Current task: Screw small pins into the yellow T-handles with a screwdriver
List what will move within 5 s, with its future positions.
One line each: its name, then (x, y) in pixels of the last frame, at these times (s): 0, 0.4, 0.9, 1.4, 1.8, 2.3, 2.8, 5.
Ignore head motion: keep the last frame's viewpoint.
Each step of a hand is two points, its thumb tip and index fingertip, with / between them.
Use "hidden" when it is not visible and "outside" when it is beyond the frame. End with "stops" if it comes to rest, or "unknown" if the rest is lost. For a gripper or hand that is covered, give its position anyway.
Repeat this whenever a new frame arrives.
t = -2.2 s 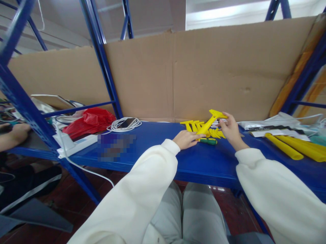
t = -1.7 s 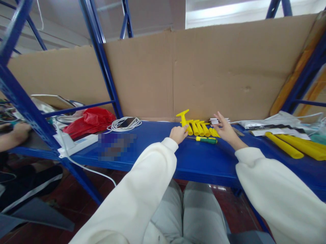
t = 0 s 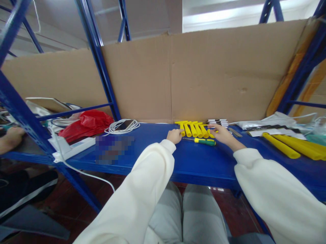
yellow plastic T-handle: (280, 145) (280, 145) (276, 138) (272, 132) (221, 106) (188, 122) (188, 128) hidden
black and white packaging card: (263, 133) (263, 133) (263, 133) (257, 125) (208, 97) (186, 115) (183, 120) (179, 126)
left hand: (180, 134)/(183, 131) (180, 135)/(183, 130) (181, 133)/(185, 128) (182, 131)/(186, 125) (187, 124)/(181, 113) (185, 122)/(186, 121) (185, 122)/(188, 123) unknown
right hand: (210, 130)/(204, 126) (210, 130)/(205, 127) (254, 131)/(255, 129) (266, 133)/(267, 131) (218, 110)/(223, 100) (189, 126)/(192, 113) (188, 123)/(191, 121) (188, 125)/(194, 131)

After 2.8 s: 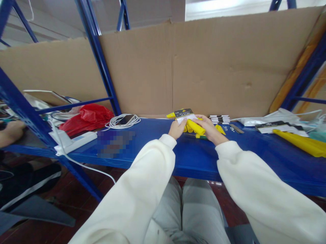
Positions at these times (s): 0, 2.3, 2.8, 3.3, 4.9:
yellow plastic T-handle: (190, 123) hidden hidden (174, 126) (178, 128)
black and white packaging card: (185, 115) (182, 121) (192, 118) (191, 122) (217, 111)
right hand: (190, 119)/(193, 117) (189, 120)/(195, 126) (196, 114)/(201, 117) (196, 116)/(200, 118) (224, 110)/(226, 108)

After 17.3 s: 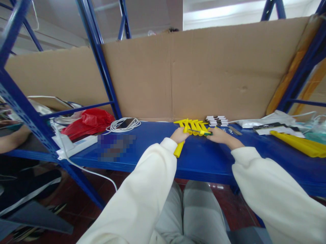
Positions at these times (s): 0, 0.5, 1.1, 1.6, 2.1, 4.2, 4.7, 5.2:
yellow plastic T-handle: (182, 140) (182, 140) (184, 140) (187, 142) (187, 143) (224, 136) (191, 128) (177, 136)
left hand: (188, 135)/(189, 135) (188, 134)/(189, 134) (190, 135)/(193, 134) (195, 138)/(198, 137) (196, 139)/(198, 138) (232, 131)/(233, 128) (197, 123)/(197, 118) (182, 131)/(180, 120)
right hand: (208, 137)/(207, 136) (209, 137)/(206, 135) (205, 140)/(202, 138) (198, 131)/(199, 133) (200, 133)/(201, 133) (237, 125)/(236, 124) (225, 133)/(223, 133) unknown

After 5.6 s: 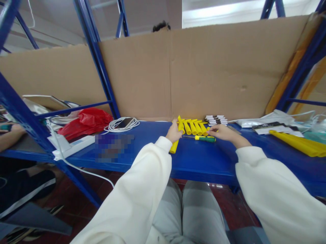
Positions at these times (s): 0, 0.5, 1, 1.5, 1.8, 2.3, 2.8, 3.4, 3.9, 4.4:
yellow plastic T-handle: (177, 136) (177, 137) (177, 138) (178, 139) (177, 139) (178, 139) (178, 139) (178, 139) (179, 140) (181, 142)
green and yellow screwdriver: (202, 138) (204, 135) (204, 128) stops
left hand: (181, 131)/(181, 121) (182, 132)/(181, 122) (184, 132)/(184, 123) (184, 133)/(185, 123) (183, 133)/(185, 123) (183, 133)/(185, 123) (183, 133)/(184, 123) (184, 133)/(184, 123) (184, 134)/(185, 125) (185, 135)/(187, 126)
right hand: (210, 129)/(210, 132) (205, 137)/(203, 135) (205, 131)/(203, 129) (205, 130)/(203, 128) (205, 130)/(203, 127) (204, 130)/(202, 128) (204, 130)/(202, 128) (204, 130)/(202, 128) (207, 130)/(207, 127) (208, 132)/(206, 131)

